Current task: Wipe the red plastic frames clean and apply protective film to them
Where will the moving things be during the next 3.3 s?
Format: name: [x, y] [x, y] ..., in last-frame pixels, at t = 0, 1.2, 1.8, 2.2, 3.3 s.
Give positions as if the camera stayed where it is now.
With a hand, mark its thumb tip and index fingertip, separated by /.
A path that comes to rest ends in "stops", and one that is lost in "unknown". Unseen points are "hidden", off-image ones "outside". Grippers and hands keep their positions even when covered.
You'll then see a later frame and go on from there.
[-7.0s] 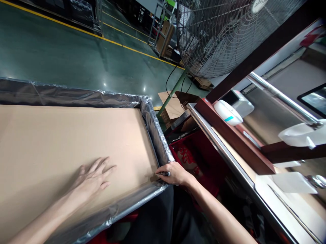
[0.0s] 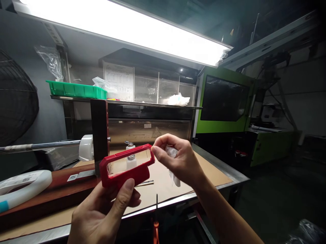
red plastic frame with clear window: [127, 167] [118, 168] [118, 174] [118, 167] [115, 76]
white wiping cloth: [174, 165] [160, 179] [155, 187] [149, 192] [140, 132]
right hand: [150, 151]/[153, 153] [147, 151]/[143, 154] [138, 154]/[137, 162] [134, 157]/[134, 163] [125, 88]/[136, 105]

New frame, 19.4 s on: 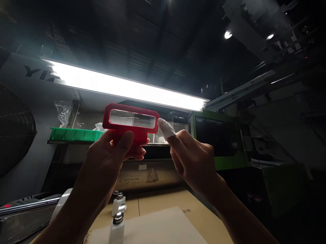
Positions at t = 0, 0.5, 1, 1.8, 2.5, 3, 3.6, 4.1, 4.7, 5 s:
red plastic frame with clear window: [131, 123] [129, 120] [129, 119] [128, 119] [130, 124] [127, 124] [126, 124] [122, 121] [125, 128] [123, 132]
white wiping cloth: [166, 129] [165, 121] [172, 120] [180, 147] [160, 175] [156, 173] [155, 170] [161, 151] [147, 139] [155, 140]
left hand: [136, 129]/[138, 135] [133, 127]/[136, 133] [135, 126]/[137, 133] [134, 127]/[135, 134] [135, 132]/[136, 139] [130, 132]/[133, 140] [132, 130]/[133, 138] [127, 129]/[127, 136] [126, 137]/[130, 145] [124, 140]/[130, 147]
right hand: [175, 141]/[158, 121] [174, 132]/[158, 119] [177, 131]/[165, 115] [176, 134]/[166, 117] [160, 127]/[151, 126] [155, 128]/[151, 130] [155, 127]/[146, 131] [156, 131]/[153, 125] [155, 149]/[139, 133] [161, 147]/[145, 136]

